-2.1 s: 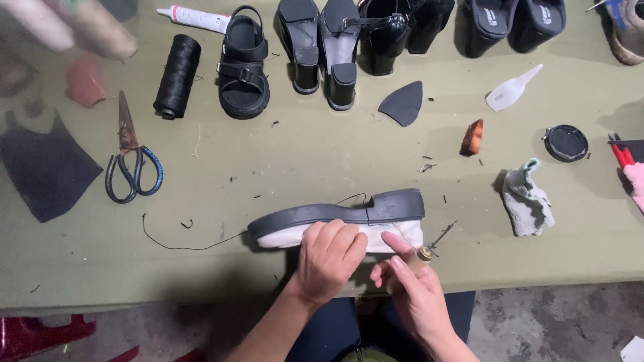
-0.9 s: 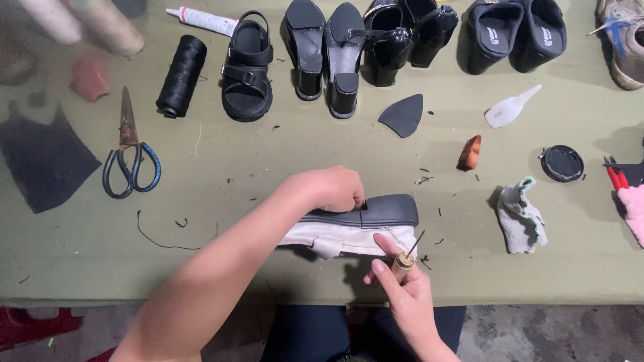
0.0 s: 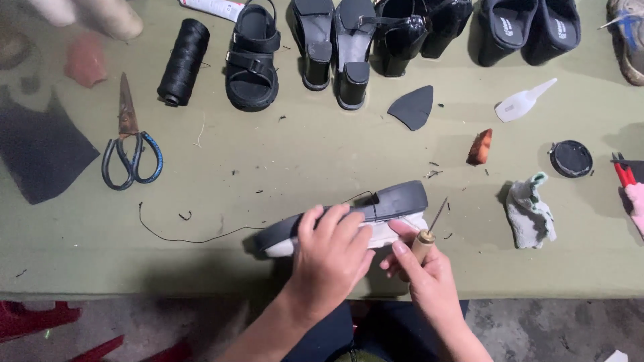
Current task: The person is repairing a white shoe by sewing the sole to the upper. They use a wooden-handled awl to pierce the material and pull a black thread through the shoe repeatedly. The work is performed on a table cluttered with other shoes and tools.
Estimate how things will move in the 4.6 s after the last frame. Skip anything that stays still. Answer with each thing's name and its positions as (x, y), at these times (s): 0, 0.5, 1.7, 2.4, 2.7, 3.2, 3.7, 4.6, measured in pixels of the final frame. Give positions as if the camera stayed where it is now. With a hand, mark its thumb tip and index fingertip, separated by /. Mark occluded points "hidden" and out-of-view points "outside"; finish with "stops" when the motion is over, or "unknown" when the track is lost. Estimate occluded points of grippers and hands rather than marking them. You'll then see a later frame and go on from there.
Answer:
white shoe with black sole: (347, 215) (338, 210) (339, 202) (337, 205) (337, 204) (337, 204) (340, 207) (339, 213)
wooden-handled awl: (424, 240) (428, 246) (395, 216) (391, 219) (385, 219) (380, 216) hidden hidden
left hand: (359, 230)/(360, 242) (353, 218)/(360, 226) (361, 215)/(363, 215) (360, 213)/(361, 221) (363, 218)/(359, 225) (353, 218)/(363, 218) (347, 219)/(363, 225) (358, 220)/(364, 230)
right hand: (397, 246)/(390, 227) (425, 263)/(423, 232) (411, 235)/(397, 217) (414, 234)/(395, 220) (413, 231)/(391, 219) (419, 233)/(402, 231) (399, 243)/(400, 258) (406, 219)/(409, 228)

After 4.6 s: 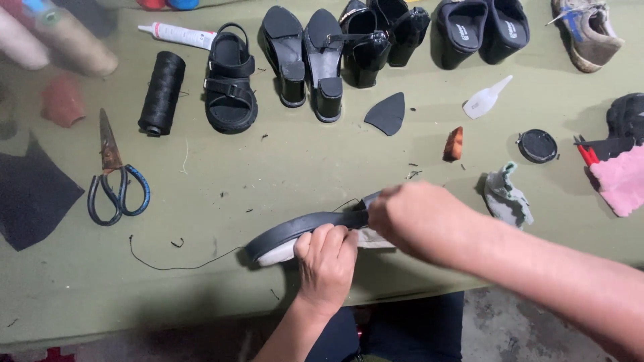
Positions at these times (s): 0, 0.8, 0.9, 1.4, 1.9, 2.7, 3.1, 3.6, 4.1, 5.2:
white shoe with black sole: (327, 221) (326, 221) (329, 217) (327, 214) (328, 214) (328, 213) (328, 214) (326, 213) (322, 206) (328, 218)
wooden-handled awl: hidden hidden hidden (399, 210) (389, 216) (385, 216) (380, 224) (374, 225) (360, 221) hidden
left hand: (346, 226)/(353, 235) (342, 226)/(352, 237) (347, 230)/(349, 234) (337, 221)/(346, 234) (329, 224)/(348, 237) (327, 223)/(346, 237) (342, 220)/(350, 232) (347, 222)/(348, 231) (338, 216)/(343, 214) (347, 227)/(347, 242)
right hand: (391, 220)/(394, 228) (382, 219)/(393, 228) (388, 239)/(385, 242) (409, 221)/(402, 206) (398, 225)/(393, 219) (395, 224)/(389, 218) (398, 233)/(382, 229) (402, 231)/(388, 229) (378, 239)/(376, 239) (385, 219)/(393, 227)

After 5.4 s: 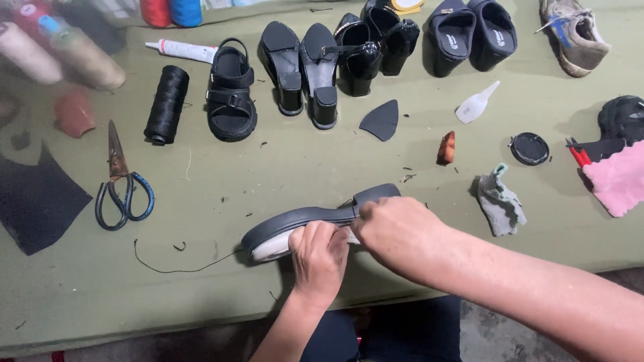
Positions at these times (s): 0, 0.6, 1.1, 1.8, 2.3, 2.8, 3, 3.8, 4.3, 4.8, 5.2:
wooden-handled awl: hidden (381, 214) (383, 224) (376, 227) (372, 224) (372, 223) (371, 222) (368, 222) (367, 226) (362, 226) (359, 222)
left hand: (342, 230)/(339, 238) (327, 229)/(344, 234) (320, 232)/(338, 246) (322, 229)/(338, 243) (319, 227)/(335, 241) (321, 227)/(336, 239) (319, 227)/(336, 239) (322, 226)/(335, 238) (323, 225)/(332, 244) (326, 222)/(330, 242) (326, 217)/(331, 233)
right hand: (385, 229)/(376, 237) (379, 217)/(389, 219) (393, 234)/(387, 221) (384, 234)/(379, 225) (380, 230)/(376, 227) (379, 228)/(378, 226) (379, 226)/(377, 226) (377, 223)/(381, 230) (397, 228)/(381, 234) (390, 229)/(382, 239) (390, 230)/(373, 233)

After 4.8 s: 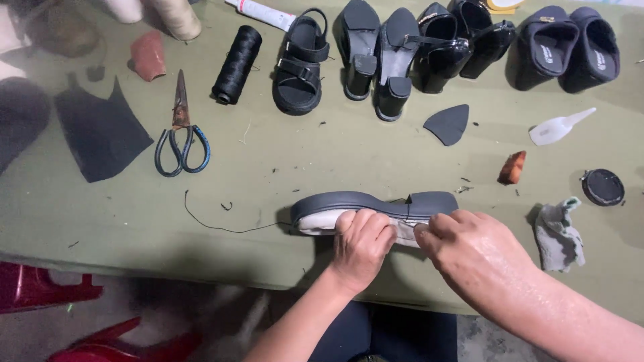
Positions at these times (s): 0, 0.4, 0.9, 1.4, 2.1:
left hand: (386, 217)/(385, 237) (387, 212)/(388, 229) (397, 228)/(395, 234) stops
right hand: (449, 238)/(438, 246) (447, 239)/(428, 238) (431, 238)/(430, 244) stops

